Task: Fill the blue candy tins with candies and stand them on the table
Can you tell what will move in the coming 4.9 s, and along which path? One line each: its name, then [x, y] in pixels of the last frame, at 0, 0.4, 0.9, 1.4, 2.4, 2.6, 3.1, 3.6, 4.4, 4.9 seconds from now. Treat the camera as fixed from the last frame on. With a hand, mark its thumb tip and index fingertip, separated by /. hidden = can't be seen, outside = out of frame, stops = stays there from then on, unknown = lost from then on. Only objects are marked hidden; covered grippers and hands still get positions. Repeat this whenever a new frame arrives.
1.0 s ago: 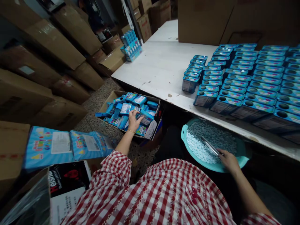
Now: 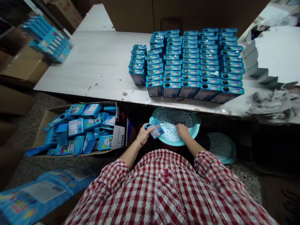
metal scoop: [177, 123] [173, 126] [176, 124] [175, 123] [170, 128] [172, 127] [175, 123] [178, 122] [171, 127] [175, 124]
blue candy tin: [155, 129] [156, 130] [152, 122] [167, 121] [156, 118] [156, 117] [167, 120] [168, 121] [155, 117] [165, 120]
left hand: [154, 127]/[151, 124] [154, 128]/[151, 125] [154, 124]/[150, 118] [167, 124]/[168, 119] [157, 120]/[153, 115] [158, 120]/[154, 115] [166, 124]/[166, 117] [167, 124]/[166, 118] [158, 120]/[153, 115] [165, 124]/[165, 117]

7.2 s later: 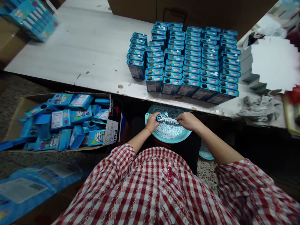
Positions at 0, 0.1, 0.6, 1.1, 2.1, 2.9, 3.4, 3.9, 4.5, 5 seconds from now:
metal scoop: hidden [169, 121] [173, 121] [178, 126] [176, 121] [173, 123] [168, 121] [162, 125] [177, 118] [171, 119]
blue candy tin: [162, 117] [161, 117] [162, 118] [158, 117] [134, 74] stops
blue candy tin: hidden hidden hidden hidden hidden [80, 119] [145, 136] [149, 128] [158, 116] [165, 119]
left hand: [160, 121]/[161, 114] [160, 121]/[161, 114] [161, 121]/[162, 115] [154, 121]/[157, 114] [102, 99]/[97, 95] [93, 120]/[91, 111] [150, 146]/[149, 134] [149, 126]/[147, 124] [158, 120]/[157, 114] [163, 122]/[165, 116]

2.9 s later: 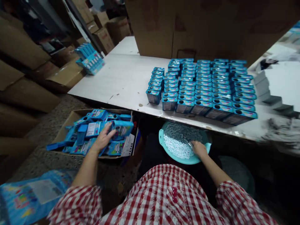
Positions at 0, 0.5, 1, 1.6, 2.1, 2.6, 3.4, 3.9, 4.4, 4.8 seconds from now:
metal scoop: [187, 141] [182, 139] [175, 143] [191, 136] [185, 136] [187, 137] [178, 143] [184, 138] [187, 137] [183, 140]
blue candy tin: [109, 130] [159, 152] [163, 144] [171, 133] [178, 136] [178, 135] [167, 130] [177, 135] [177, 135] [168, 132]
left hand: [117, 132]/[116, 124] [163, 163]/[163, 150] [163, 141]/[160, 139] [172, 137]/[170, 130] [176, 139]/[178, 133] [176, 139]/[178, 133] [168, 134]/[165, 128] [175, 138]/[176, 132] [174, 138]/[176, 132] [169, 136]/[165, 130]
right hand: [194, 145]/[189, 144] [189, 144]/[186, 144] [182, 147]/[176, 143] [199, 143]/[194, 140] [195, 138]/[190, 138] [197, 139]/[193, 139] [186, 147]/[182, 145] [197, 142]/[191, 141] [198, 140]/[194, 141] [191, 146]/[187, 145]

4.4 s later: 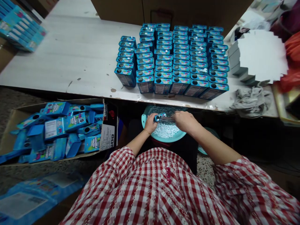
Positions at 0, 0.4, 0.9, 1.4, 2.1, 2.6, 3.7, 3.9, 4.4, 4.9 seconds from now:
metal scoop: [168, 118] [166, 121] [163, 126] [166, 120] [171, 121] [161, 127] [172, 118] [181, 121] [178, 124] [170, 126]
blue candy tin: [160, 117] [149, 116] [148, 114] [160, 118] [152, 118] [148, 114] [159, 120] [151, 118] [123, 96] [127, 77]
left hand: [157, 121]/[158, 115] [151, 120]/[147, 115] [150, 117]/[145, 112] [157, 121]/[158, 115] [153, 121]/[150, 116] [150, 118]/[146, 113] [153, 124]/[158, 117] [147, 122]/[151, 116] [128, 99]/[122, 92] [126, 80]/[124, 74]
right hand: [178, 119]/[175, 121] [174, 125]/[170, 125] [173, 128]/[169, 126] [176, 121]/[172, 122] [179, 125]/[175, 124] [170, 129]/[166, 128] [184, 121]/[180, 120] [190, 124]/[185, 122] [185, 126]/[180, 125] [177, 128]/[173, 127]

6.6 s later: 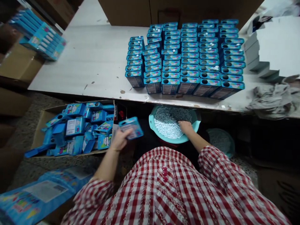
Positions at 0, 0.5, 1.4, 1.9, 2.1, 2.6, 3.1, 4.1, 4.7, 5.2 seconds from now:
metal scoop: [174, 118] [165, 126] [173, 120] [178, 121] [185, 119] [169, 127] [176, 121] [175, 120] [174, 122] [171, 126]
blue candy tin: [131, 128] [149, 125] [165, 120] [165, 119] [164, 118] [155, 118] [158, 114] [166, 119] [156, 118] [153, 115]
left hand: [130, 128]/[129, 125] [152, 127]/[150, 122] [164, 123]/[165, 117] [165, 123]/[165, 117] [163, 122]/[161, 116] [158, 121]/[153, 116] [159, 119]/[155, 113] [165, 122]/[165, 116] [159, 122]/[154, 117] [156, 119]/[150, 114]
right hand: [180, 124]/[178, 125] [175, 128]/[170, 126] [184, 121]/[177, 119] [188, 122]/[182, 122] [193, 124]/[188, 121] [175, 129]/[171, 128] [185, 125]/[180, 123] [182, 120]/[176, 122] [180, 126]/[177, 126] [181, 128]/[175, 127]

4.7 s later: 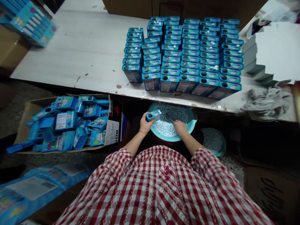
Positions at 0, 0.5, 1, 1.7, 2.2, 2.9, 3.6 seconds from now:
metal scoop: [170, 120] [167, 124] [172, 123] [180, 120] [165, 125] [167, 119] [182, 119]
blue candy tin: [153, 116] [150, 112] [160, 117] [157, 116] [155, 116] [159, 118] [154, 116]
left hand: [156, 119]/[150, 114] [153, 116]/[147, 111] [160, 119]/[160, 114] [157, 120]/[155, 115] [157, 120]/[152, 114] [159, 120]/[159, 115] [150, 120]/[152, 115]

